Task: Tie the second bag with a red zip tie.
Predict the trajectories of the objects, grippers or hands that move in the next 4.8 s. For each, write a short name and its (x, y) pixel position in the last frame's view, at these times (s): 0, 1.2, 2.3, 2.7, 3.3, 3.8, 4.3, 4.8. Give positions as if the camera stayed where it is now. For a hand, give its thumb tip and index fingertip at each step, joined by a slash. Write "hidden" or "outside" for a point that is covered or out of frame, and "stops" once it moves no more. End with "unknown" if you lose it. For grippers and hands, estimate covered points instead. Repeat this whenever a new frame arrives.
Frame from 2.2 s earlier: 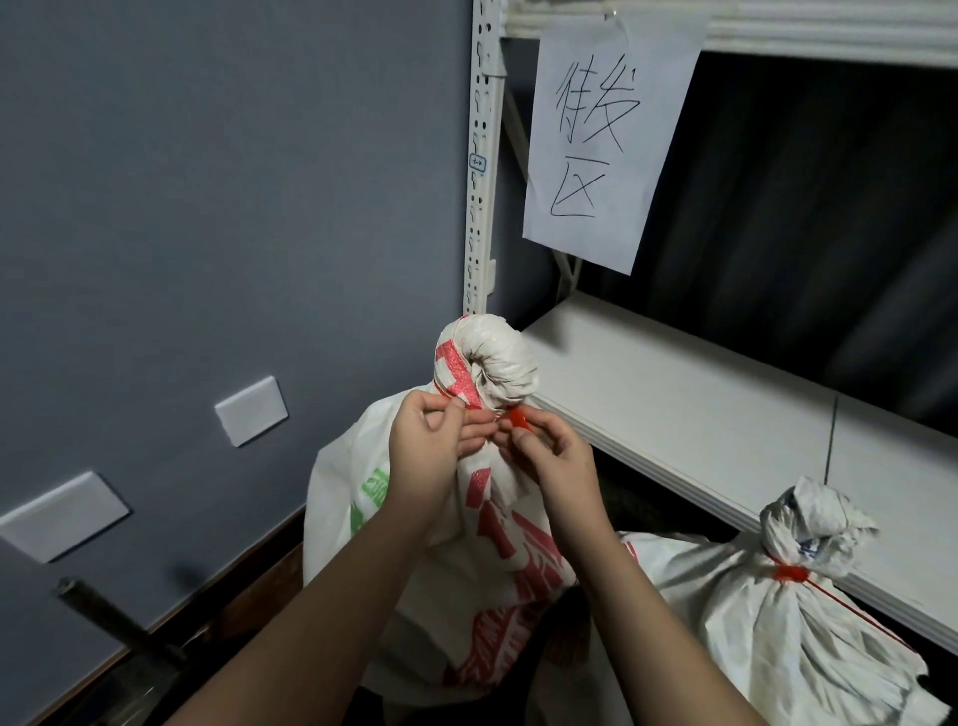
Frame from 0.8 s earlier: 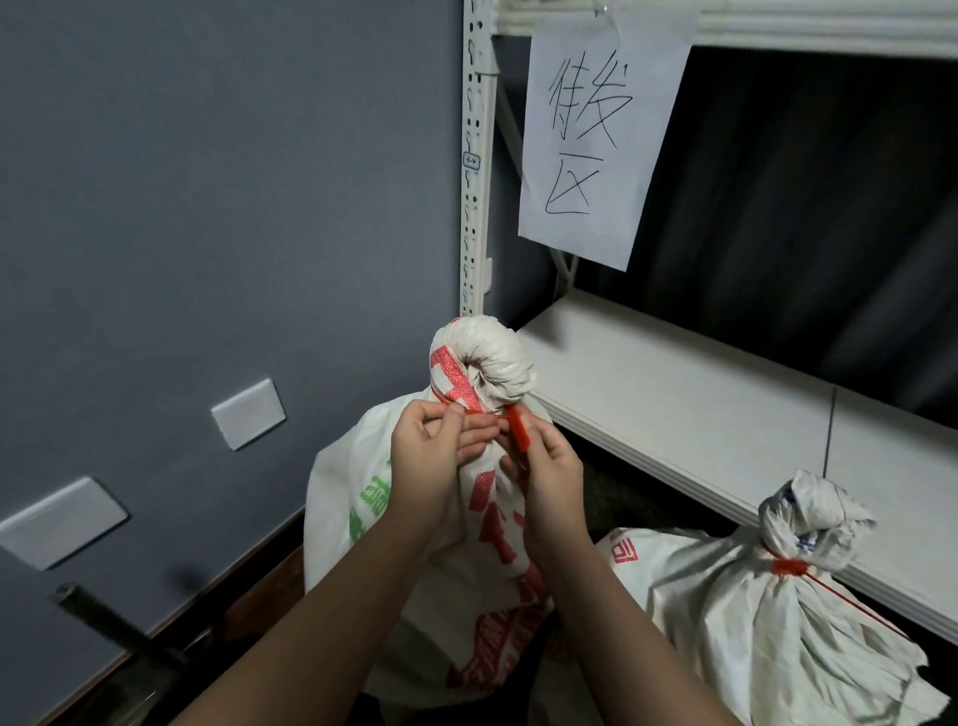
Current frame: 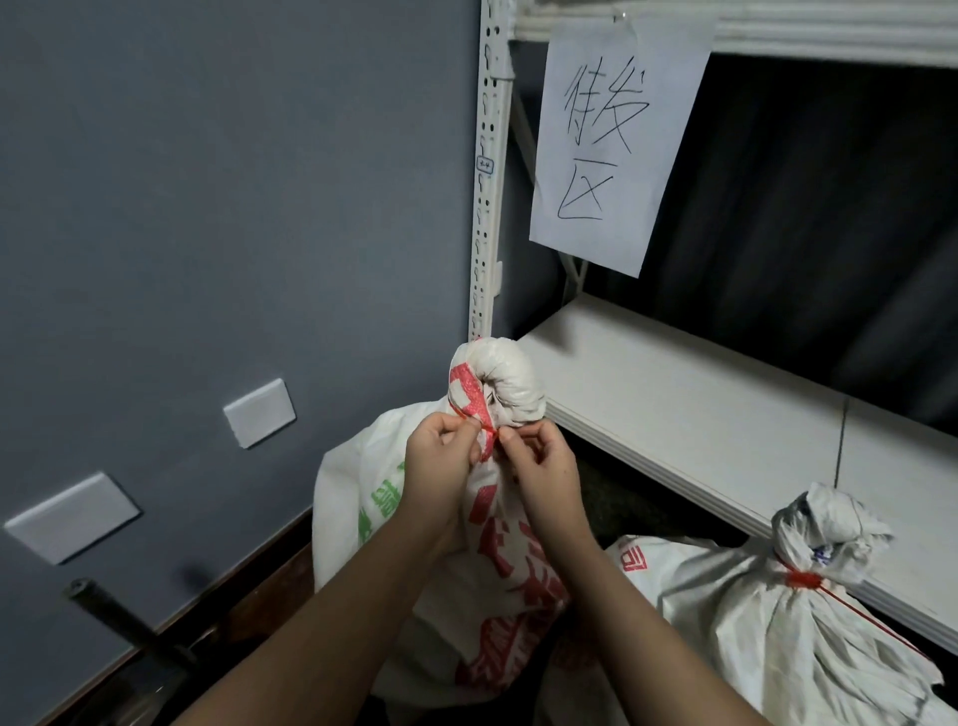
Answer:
red zip tie: (489, 434) (474, 414) (475, 403) (475, 402) (470, 399) (477, 399) (474, 398) (468, 400)
left hand: (475, 421)/(473, 439) (471, 413)/(466, 430) (484, 406)/(468, 405) (476, 399)/(466, 421) (467, 396)/(455, 418) (478, 396)/(469, 417) (468, 395)/(461, 418) (454, 400)/(455, 413)
right hand: (500, 426)/(502, 434) (501, 419)/(504, 440) (503, 410)/(494, 411) (504, 405)/(499, 408) (488, 408)/(488, 403) (500, 393)/(493, 400) (503, 394)/(504, 399) (489, 409)/(481, 408)

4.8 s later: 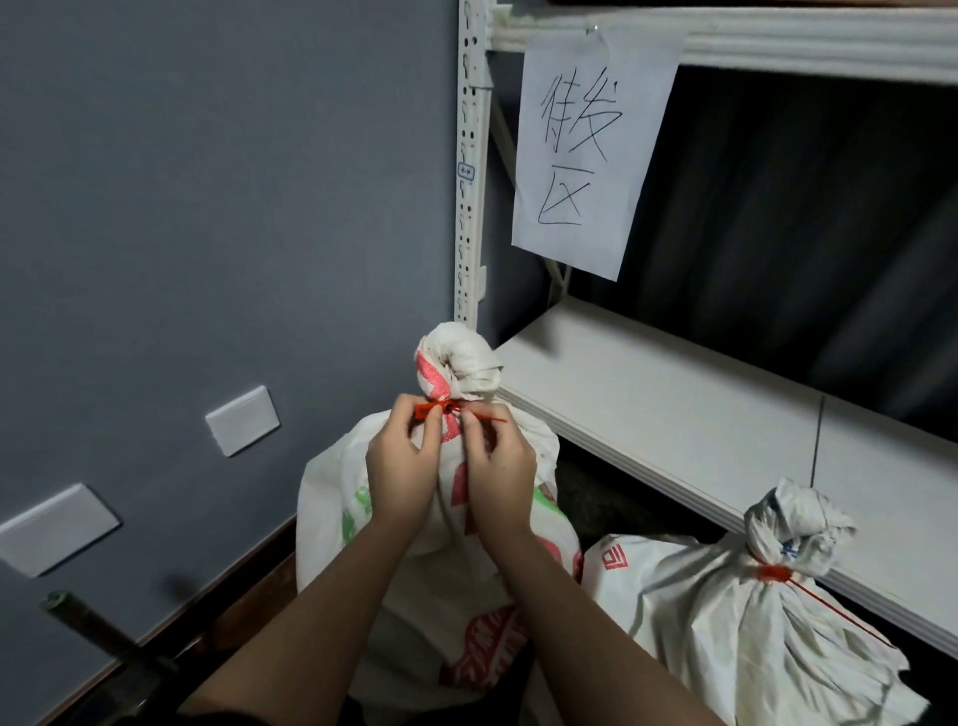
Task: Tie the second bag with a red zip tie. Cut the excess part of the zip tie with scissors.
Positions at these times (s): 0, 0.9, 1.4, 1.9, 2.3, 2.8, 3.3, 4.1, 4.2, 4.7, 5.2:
red-handled scissors: hidden outside outside outside outside outside outside outside outside (902, 659) (884, 646)
red zip tie: (443, 406) hidden hidden hidden hidden hidden (451, 471) stops
red zip tie: (774, 572) (774, 572) hidden hidden hidden hidden hidden (758, 576) (734, 581) (702, 600) (730, 637)
left hand: (434, 406)/(435, 418) (526, 370)/(533, 372) outside outside outside outside outside (823, 604)/(834, 615) (797, 612)/(807, 630) (759, 633)/(780, 647) (788, 675)/(826, 698)
right hand: (468, 413)/(461, 412) (587, 442)/(580, 453) outside outside outside outside outside (934, 662)/outside outside (874, 677)/(953, 716) (838, 669)/(938, 696)

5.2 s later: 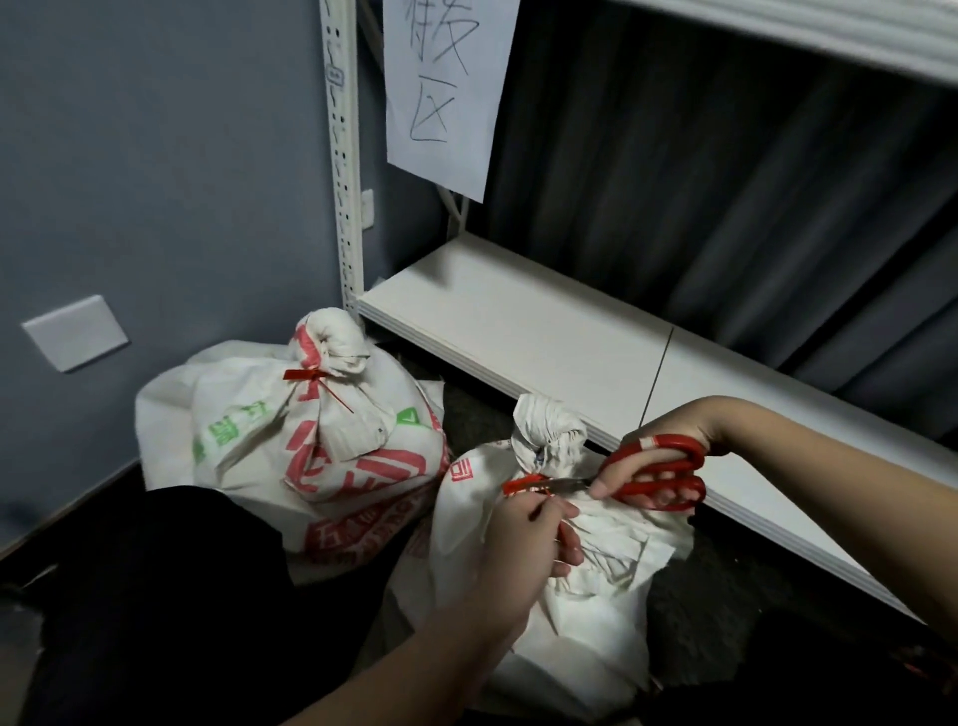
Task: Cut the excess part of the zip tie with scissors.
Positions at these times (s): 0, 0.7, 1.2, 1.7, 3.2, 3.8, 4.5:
red-handled scissors: (629, 477) (615, 473) (607, 469) (607, 468) (351, 355) (339, 341) (342, 335)
red zip tie: (307, 374) (307, 374) (307, 374) (307, 374) (276, 375) (283, 356) (288, 355)
red zip tie: (524, 484) (524, 483) (515, 477) (501, 456) stops
left hand: (559, 504)/(579, 514) (552, 507)/(578, 520) (541, 505)/(571, 516) (533, 507)/(562, 513) (294, 382)/(304, 387) (288, 368)/(311, 375) (287, 368)/(313, 375)
right hand: (586, 490)/(644, 498) (583, 484)/(629, 493) (572, 486)/(627, 483) (586, 505)/(614, 496) (314, 365)/(369, 378) (303, 354)/(351, 358) (319, 353)/(358, 343)

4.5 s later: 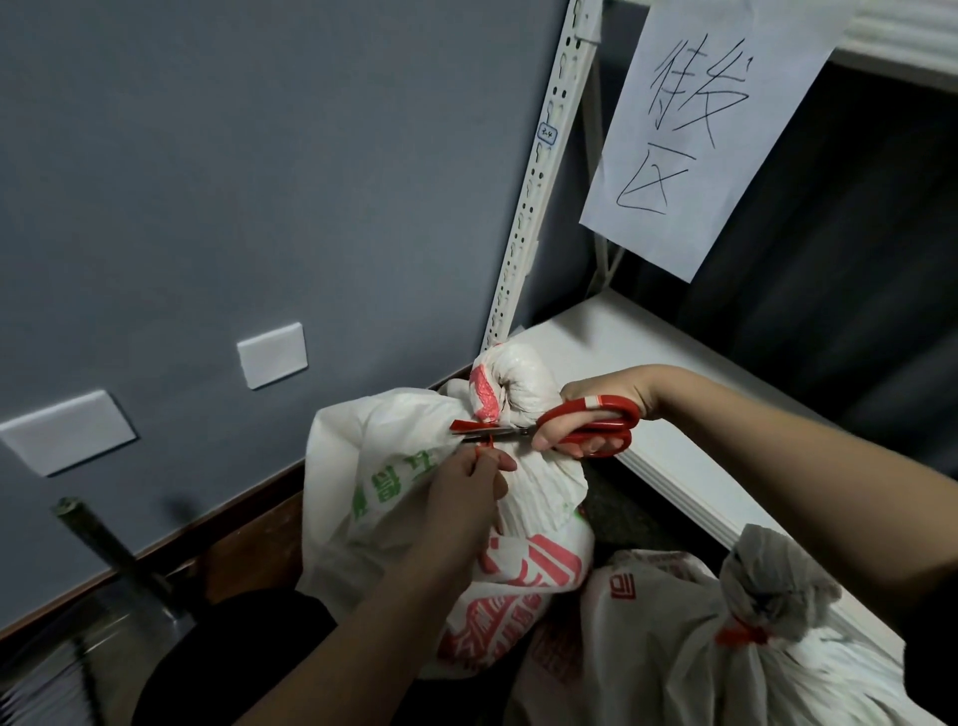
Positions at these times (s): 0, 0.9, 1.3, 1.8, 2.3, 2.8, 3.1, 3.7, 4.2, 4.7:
red-handled scissors: (557, 430) (619, 469) (735, 491) outside outside outside outside outside outside outside
red zip tie: (476, 428) (486, 479) stops
red zip tie offcuts: hidden hidden (653, 536) outside outside outside hidden hidden hidden hidden
left hand: (487, 452)/(515, 467) (525, 490)/(501, 509) (671, 510)/(666, 548) outside outside outside outside outside outside outside
right hand: (529, 445)/(578, 446) (594, 501)/(630, 495) (677, 495)/(683, 501) outside outside outside outside outside outside outside

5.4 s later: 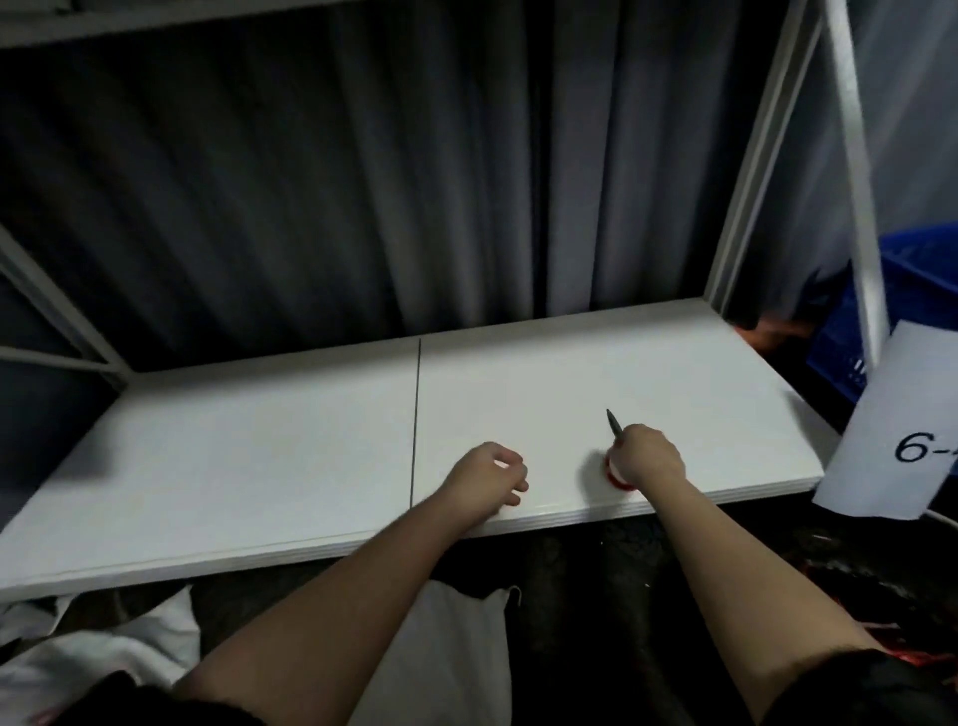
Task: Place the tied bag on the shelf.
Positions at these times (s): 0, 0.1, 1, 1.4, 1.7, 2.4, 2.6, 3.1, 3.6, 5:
white sack with small red logo: (442, 659) (442, 659) (442, 659) hidden hidden hidden hidden outside outside outside
red-handled scissors: (618, 452) (619, 482) stops
left hand: (521, 466)/(522, 466) (490, 455)/(497, 461) outside outside outside outside outside outside outside outside
right hand: (623, 447)/(626, 448) (600, 443)/(594, 449) outside outside outside unknown

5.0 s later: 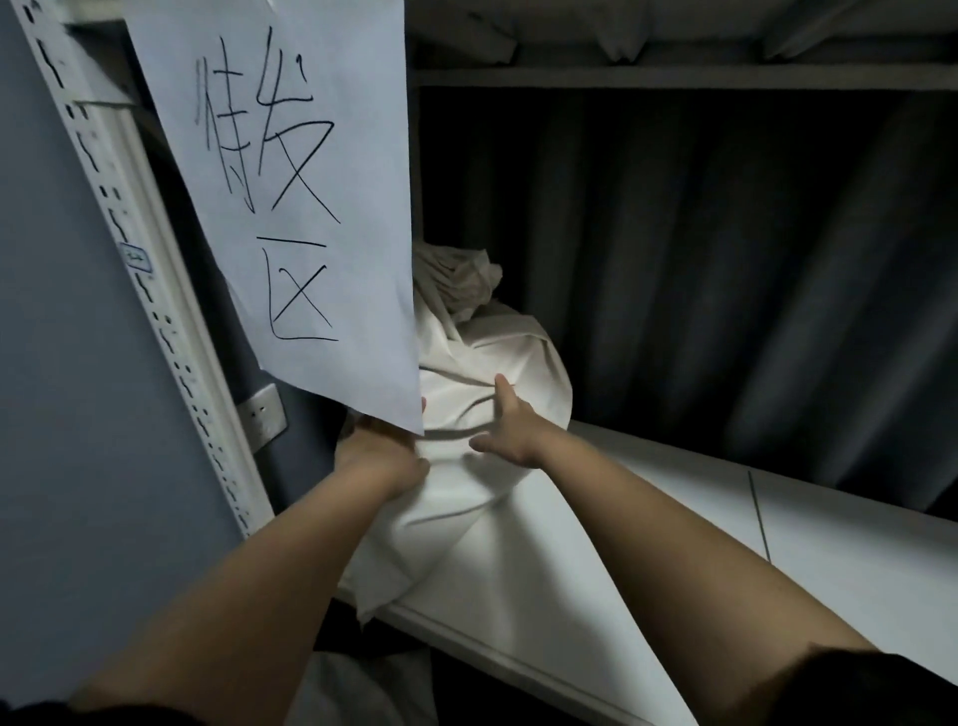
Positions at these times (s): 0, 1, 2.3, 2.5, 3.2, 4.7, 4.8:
white sack with red and green print: (367, 692) outside hidden hidden outside (693, 566) (699, 567)
left hand: (427, 451)/(420, 391) outside unknown

